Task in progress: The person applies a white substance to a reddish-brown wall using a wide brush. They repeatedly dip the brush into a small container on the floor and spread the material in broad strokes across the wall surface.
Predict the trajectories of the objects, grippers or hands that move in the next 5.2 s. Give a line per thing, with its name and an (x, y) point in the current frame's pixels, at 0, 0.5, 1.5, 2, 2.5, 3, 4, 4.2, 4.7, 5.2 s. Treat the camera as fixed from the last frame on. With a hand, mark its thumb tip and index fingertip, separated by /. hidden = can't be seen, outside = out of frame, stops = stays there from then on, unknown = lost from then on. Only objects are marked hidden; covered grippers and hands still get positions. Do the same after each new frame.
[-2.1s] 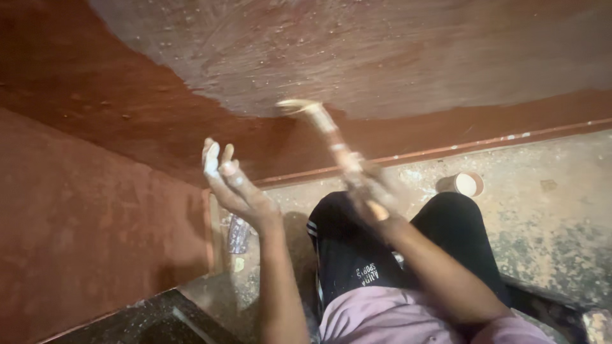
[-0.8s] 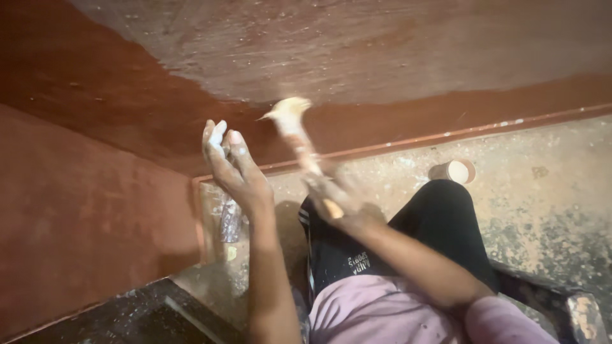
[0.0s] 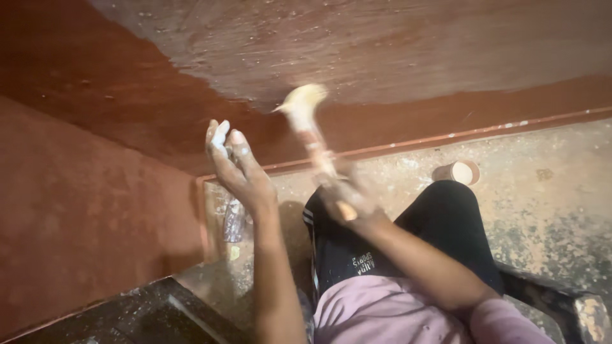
wide paint brush with wooden handle: (315, 145) (359, 137) (319, 155) (326, 142) (303, 164) (403, 148) (386, 147) (452, 134) (414, 143) (487, 131)
left hand: (236, 136)/(227, 125) (219, 137)/(213, 126) (210, 140)/(204, 129) (215, 146)/(210, 134) (259, 142)/(247, 132) (287, 136)/(269, 121) (358, 153)/(346, 137) (367, 153)/(357, 139) (372, 144)/(359, 131) (397, 149)/(385, 133)
right hand: (324, 180)/(323, 177) (359, 166)/(361, 163) (320, 184)/(322, 184) (335, 172)/(335, 164) (322, 194)/(321, 185) (398, 178)/(409, 173) (397, 180)/(401, 170) (447, 160)/(455, 154) (422, 175)/(425, 164) (476, 157)/(481, 150)

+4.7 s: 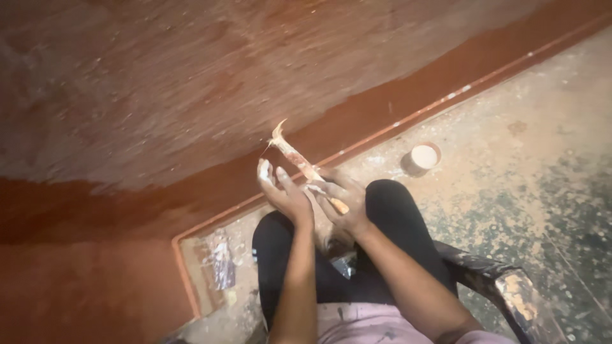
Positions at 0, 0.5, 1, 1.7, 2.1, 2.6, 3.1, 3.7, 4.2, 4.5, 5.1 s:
wide paint brush with wooden handle: (301, 163) (368, 130) (399, 120) (359, 130) (321, 161) (369, 147) (309, 178) (458, 140) (482, 139) (494, 141) (478, 140)
left hand: (279, 170)/(265, 162) (301, 169)/(285, 158) (306, 175)/(288, 161) (304, 177)/(288, 166) (289, 184)/(270, 174) (286, 187)/(269, 179) (293, 186)/(277, 178) (332, 183)/(328, 192) (360, 183)/(354, 181) (371, 186)/(366, 185) (380, 194)/(371, 191)
right hand: (321, 190)/(317, 180) (367, 157)/(369, 149) (398, 140)/(402, 134) (373, 157)/(372, 149) (330, 183)/(328, 174) (369, 168)/(372, 162) (329, 204)/(327, 196) (460, 149)/(465, 145) (483, 132)/(488, 141) (506, 138)/(507, 140) (478, 147)/(479, 143)

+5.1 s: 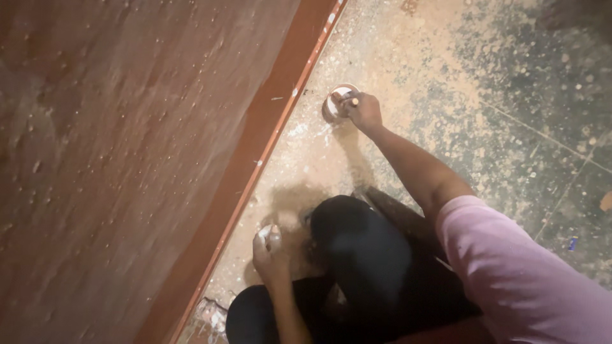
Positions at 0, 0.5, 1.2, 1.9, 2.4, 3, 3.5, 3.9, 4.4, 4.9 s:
wide paint brush with wooden handle: (342, 99) (360, 99) (358, 130) (374, 122) (375, 130) (412, 61) (419, 19) outside outside outside
left hand: (273, 230)/(268, 227) (271, 233)/(268, 232) (274, 232)/(272, 231) (277, 230)/(277, 230) (288, 237)/(288, 231) (321, 263)/(320, 261) (314, 256)/(314, 254) (307, 254)/(308, 250) (230, 250)/(224, 241) outside
right hand: (346, 106)/(345, 100) (366, 99)/(365, 94) (369, 140)/(369, 138) (390, 117)/(387, 118) (396, 116)/(388, 118) (465, 69)/(462, 61) (509, 32)/(500, 15) outside (256, 31)/(231, 20) outside

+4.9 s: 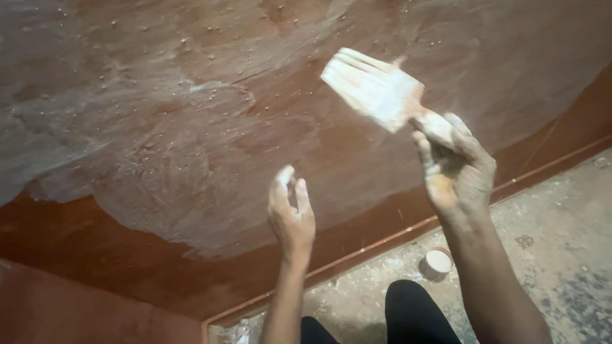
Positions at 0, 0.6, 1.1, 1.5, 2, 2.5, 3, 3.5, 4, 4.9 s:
wide paint brush with wooden handle: (404, 105) (383, 14) (233, 83) (356, 73) (316, 116) (265, 156) (365, 96) (248, 145) (267, 137) (163, 157)
left hand: (300, 181)/(290, 169) (266, 113)/(238, 91) (256, 131)/(229, 114) (258, 154)/(237, 135) (258, 171)/(237, 155) (263, 182)/(240, 164) (266, 179)/(242, 162) (255, 183)/(231, 167) (250, 186)/(225, 172) (219, 179)/(193, 170)
right hand: (458, 132)/(448, 117) (406, 39)/(416, 27) (262, 136)/(260, 120) (359, 122)/(358, 113) (332, 158)/(327, 144) (280, 197)/(275, 187) (366, 139)/(368, 123) (257, 177)/(249, 165) (262, 172)/(256, 158) (192, 203)/(176, 191)

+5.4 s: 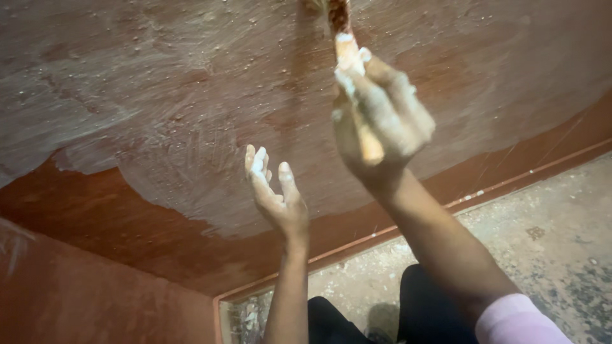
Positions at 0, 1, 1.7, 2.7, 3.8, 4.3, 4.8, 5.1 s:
wide paint brush with wooden handle: (344, 43) (307, 143) (389, 135) (379, 129) (477, 121) (338, 162) (383, 124) (311, 156)
left hand: (282, 166)/(261, 150) (295, 177)/(276, 162) (318, 182)/(301, 167) (336, 169)/(321, 154) (327, 172)/(311, 159) (296, 180)/(279, 168) (300, 184)/(285, 174) (296, 187)/(281, 175)
right hand: (338, 86)/(341, 69) (322, 181)/(319, 169) (389, 169)/(392, 163) (392, 173)/(393, 160) (471, 147)/(474, 142) (352, 200)/(350, 186) (384, 162)/(388, 149) (330, 193)/(326, 177)

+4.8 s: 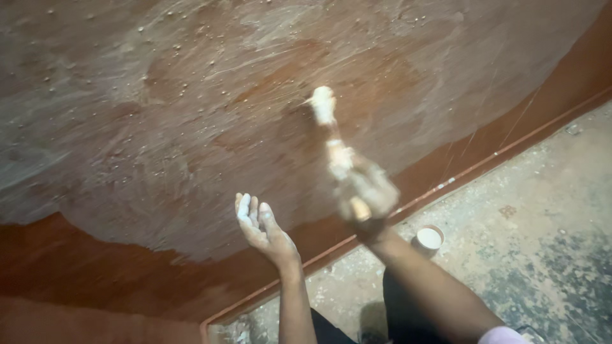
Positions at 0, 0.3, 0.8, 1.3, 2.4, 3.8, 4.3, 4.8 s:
wide paint brush with wooden handle: (333, 141) (263, 183) (297, 166) (355, 128) (328, 175) (367, 173) (321, 195) (301, 212)
left hand: (262, 207)/(245, 198) (258, 210)/(242, 199) (264, 213)/(248, 205) (266, 208)/(252, 198) (278, 212)/(263, 202) (276, 221)/(272, 213) (261, 230)/(249, 221) (261, 236)/(247, 226)
right hand: (339, 179)/(341, 166) (288, 219)/(281, 204) (302, 205)/(305, 194) (358, 168)/(361, 154) (338, 209)/(334, 194) (374, 202)/(375, 193) (336, 220)/(336, 211) (312, 238)/(311, 231)

